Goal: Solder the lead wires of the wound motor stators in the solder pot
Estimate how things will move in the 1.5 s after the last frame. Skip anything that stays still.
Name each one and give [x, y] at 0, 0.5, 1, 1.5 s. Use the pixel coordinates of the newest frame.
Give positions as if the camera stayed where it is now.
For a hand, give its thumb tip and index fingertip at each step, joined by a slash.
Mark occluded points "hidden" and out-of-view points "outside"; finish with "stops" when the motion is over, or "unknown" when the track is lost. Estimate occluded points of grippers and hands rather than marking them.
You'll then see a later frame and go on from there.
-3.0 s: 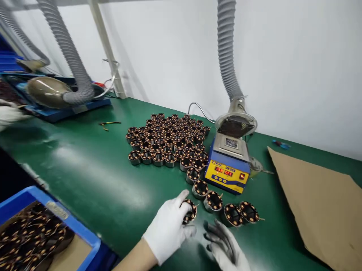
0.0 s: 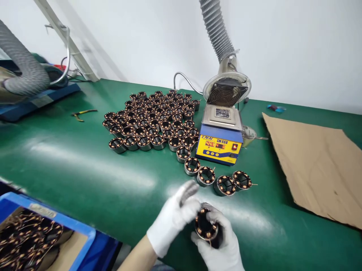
left hand: [201, 202]/[199, 186] [199, 203]/[198, 195] [194, 201]/[195, 199] [197, 200]/[197, 191]

